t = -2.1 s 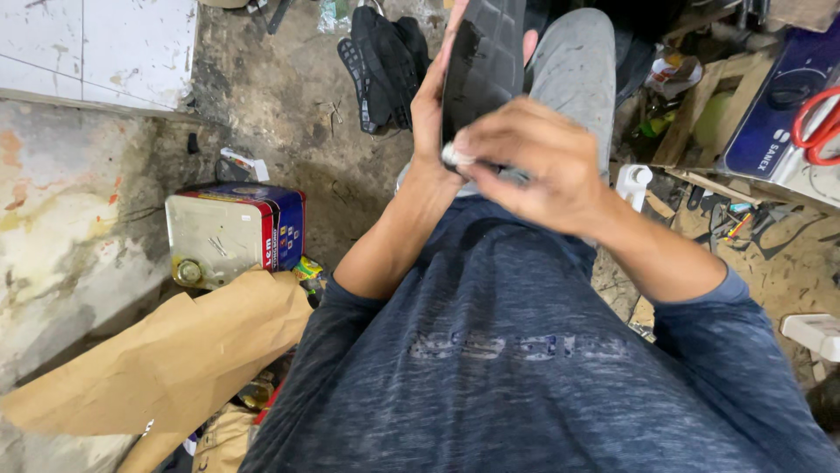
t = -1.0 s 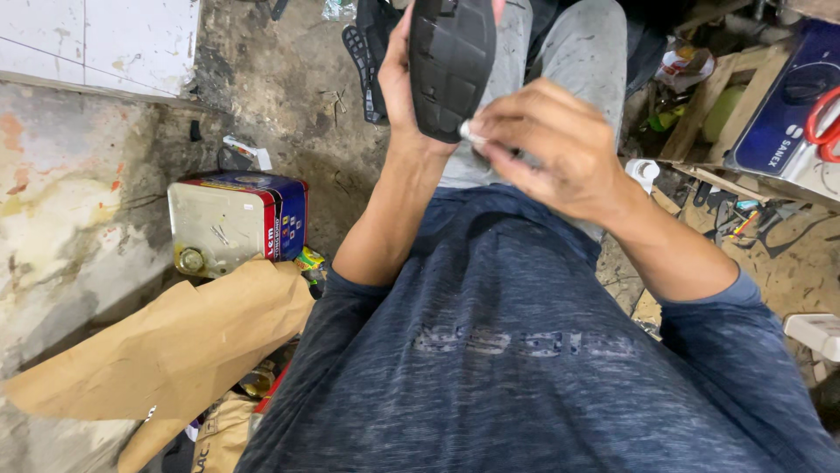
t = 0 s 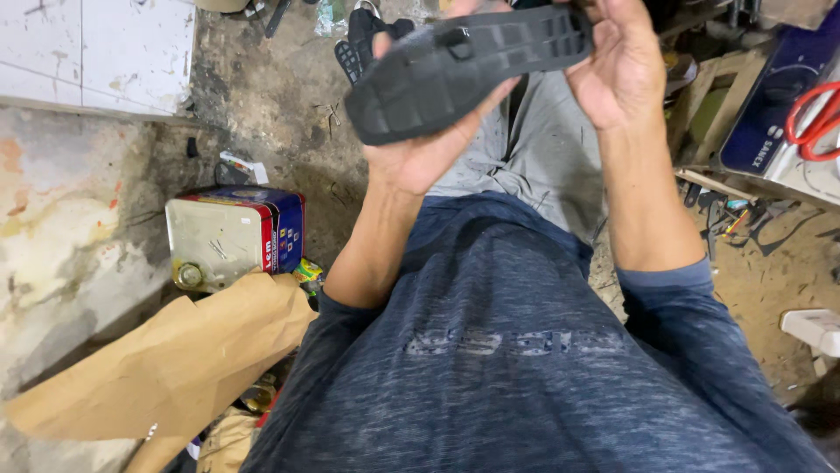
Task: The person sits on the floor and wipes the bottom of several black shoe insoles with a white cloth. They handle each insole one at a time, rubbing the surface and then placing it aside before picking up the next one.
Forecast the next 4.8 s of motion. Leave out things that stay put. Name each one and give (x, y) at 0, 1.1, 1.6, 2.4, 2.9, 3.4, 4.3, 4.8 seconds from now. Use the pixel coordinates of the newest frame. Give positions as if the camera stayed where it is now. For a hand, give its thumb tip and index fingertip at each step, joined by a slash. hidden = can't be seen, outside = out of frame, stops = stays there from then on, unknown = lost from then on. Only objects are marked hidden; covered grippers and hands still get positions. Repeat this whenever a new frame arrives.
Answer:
small white cloth wad: hidden hidden hidden (515, 15) (476, 101) (526, 44) (479, 108) (451, 168)
black shoe insole: (470, 63) (424, 161) (467, 118) (492, 114) (483, 108) (497, 86) (494, 63) (476, 47)
left hand: (376, 25)/outside (393, 129)/(417, 88) (440, 98)/(454, 27) (426, 76)/(493, 32) (406, 70)/(480, 28) (434, 78)/(503, 51) (418, 58)/(491, 25) (445, 58)/outside

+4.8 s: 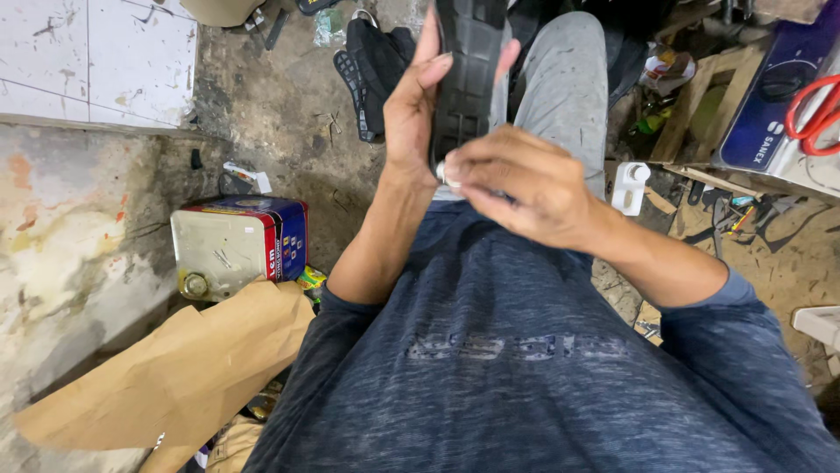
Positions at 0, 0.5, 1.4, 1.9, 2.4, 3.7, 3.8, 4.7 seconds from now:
small white cloth wad: (448, 172) (463, 153) (500, 83) (505, 84) (461, 189) (484, 128) (515, 93) (624, 25)
black shoe insole: (470, 53) (424, 31) (466, 67) (473, 76) (459, 63) (484, 64) (486, 75) (405, 111)
left hand: (439, 64)/outside (404, 55)/outside (436, 83)/(441, 12) (442, 107)/(459, 23) (434, 86)/outside (456, 98)/(473, 25) (459, 113)/(483, 39) (374, 115)/(372, 61)
right hand: (462, 180)/(462, 164) (469, 172)/(470, 156) (503, 105)/(507, 87) (518, 98)/(524, 79) (478, 196)/(484, 180) (497, 131)/(495, 113) (520, 95)/(525, 78) (622, 37)/(640, 20)

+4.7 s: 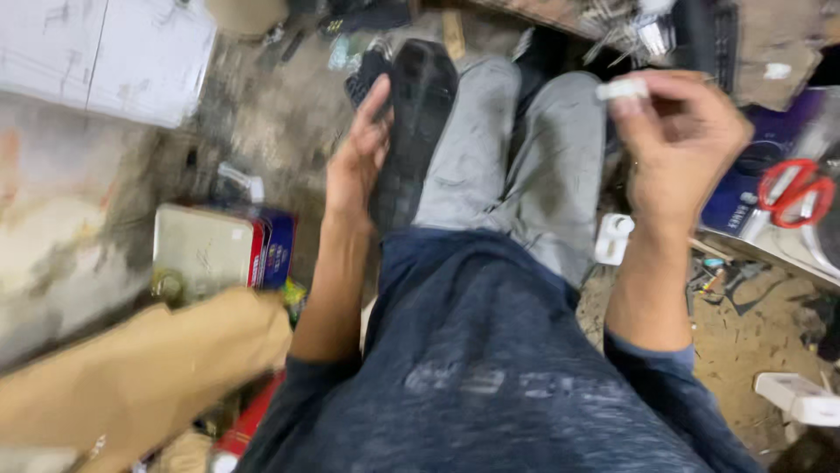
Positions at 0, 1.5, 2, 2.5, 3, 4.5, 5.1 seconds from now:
small white cloth wad: (622, 89) (537, 146) (517, 153) (624, 188) (606, 235) (602, 278) (599, 274)
black shoe insole: (409, 138) (360, 96) stops
bunch of black shoe insoles: hidden hidden hidden hidden (522, 116) (504, 162) (499, 157)
left hand: (381, 137)/(384, 88) (460, 172)/(457, 133) (453, 174)/(451, 131) (505, 132)/(507, 90) (562, 144)/(552, 119) (509, 135)/(485, 124) (513, 135)/(493, 118)
right hand: (619, 99)/(636, 87) (539, 154)/(545, 135) (516, 167)/(526, 148) (621, 195)/(636, 187) (597, 241)/(615, 240) (598, 286)/(618, 287) (594, 281)/(613, 281)

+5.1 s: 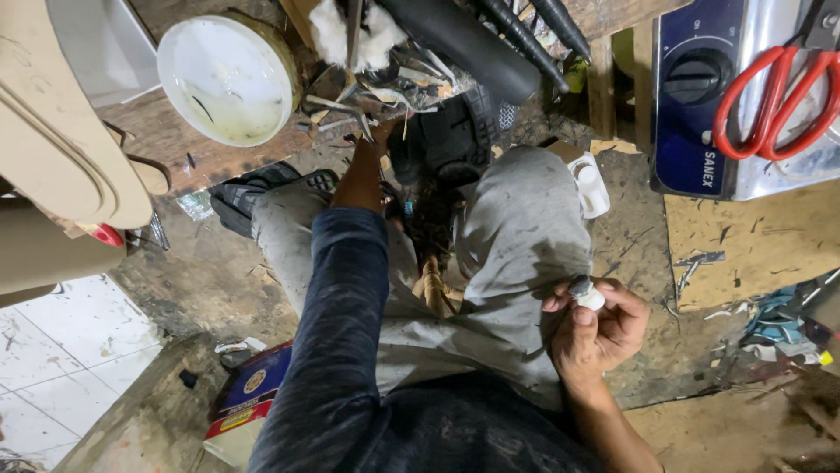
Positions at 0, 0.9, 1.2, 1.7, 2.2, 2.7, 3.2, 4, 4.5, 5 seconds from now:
small white cloth wad: (587, 294) (581, 226) (572, 208) (573, 188) (589, 183) (585, 191) (592, 189) (586, 187) (493, 174) (474, 156)
bunch of black shoe insoles: (420, 142) (406, 131) (402, 211) (112, 234) (89, 106) (106, 131) (138, 224) stops
black shoe insole: hidden hidden hidden hidden hidden hidden (436, 115) (443, 103) (338, 252) (170, 266)
left hand: (415, 110)/(384, 102) (425, 126)/(404, 119) (415, 224)/(401, 194) (176, 229)/(118, 200) (55, 29)/outside (80, 73)/outside (423, 129)/(412, 116) (443, 134)/(440, 125) (319, 235)/(316, 222) (130, 266)/(145, 254)
right hand: (585, 313)/(607, 291) (577, 242)/(597, 222) (570, 220)/(586, 202) (571, 200)/(584, 181) (586, 194)/(600, 176) (582, 201)/(595, 183) (592, 201)/(612, 181) (586, 205)/(606, 180) (494, 190)/(506, 164) (475, 170)/(485, 150)

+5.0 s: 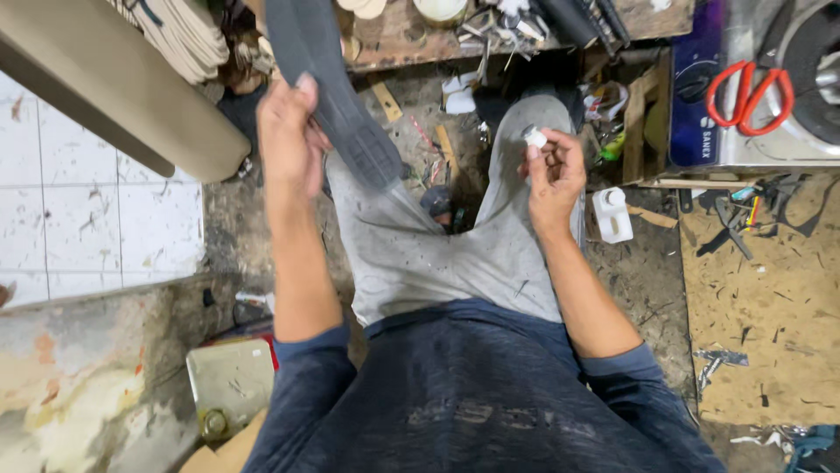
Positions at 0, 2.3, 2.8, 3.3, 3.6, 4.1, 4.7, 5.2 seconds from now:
small white cloth wad: (534, 137) hidden (437, 54) (416, 141) (415, 162) (402, 229) (413, 224) (418, 207)
black shoe insole: (331, 85) (385, 238) (411, 159) (435, 140) (437, 138) (427, 132) (403, 129) (393, 134)
left hand: (305, 81)/(315, 83) (362, 238)/(374, 195) (382, 152)/(393, 109) (406, 122)/(418, 87) (404, 123)/(419, 84) (391, 122)/(403, 84) (369, 121)/(396, 101) (358, 123)/(392, 106)

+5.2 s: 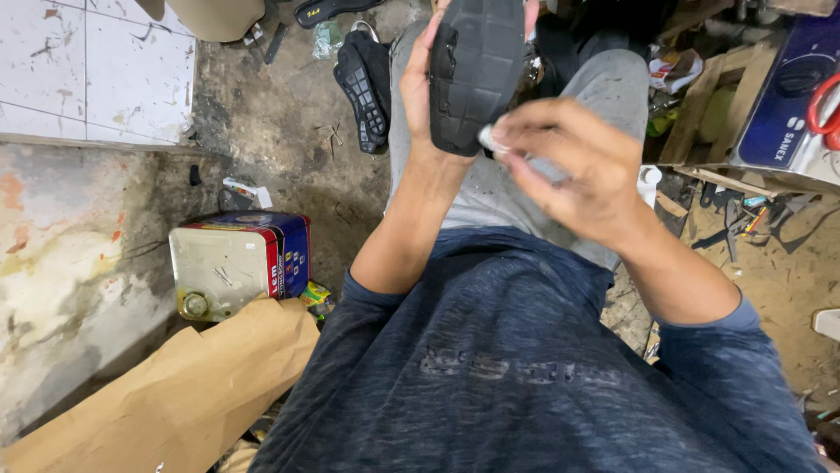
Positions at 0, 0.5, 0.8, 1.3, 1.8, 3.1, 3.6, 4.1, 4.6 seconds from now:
small white cloth wad: (492, 138) (590, 37) (647, 5) (537, 104) (557, 43) hidden hidden outside (557, 27)
black shoe insole: (480, 42) (498, 53) (503, 60) (467, 77) (509, 129) (462, 144) (434, 148) (499, 81) (527, 80)
left hand: (439, 15)/(490, 5) (458, 33)/(506, 6) (419, 34)/(491, 1) (425, 59)/(472, 21) (477, 121)/(518, 52) (420, 108)/(475, 92) (395, 141)/(431, 120) (441, 75)/(500, 38) (464, 61)/(530, 34)
right hand: (506, 148)/(505, 130) (596, 51)/(612, 30) (668, 11)/(650, 2) (546, 118)/(554, 94) (554, 67)/(575, 43) unknown

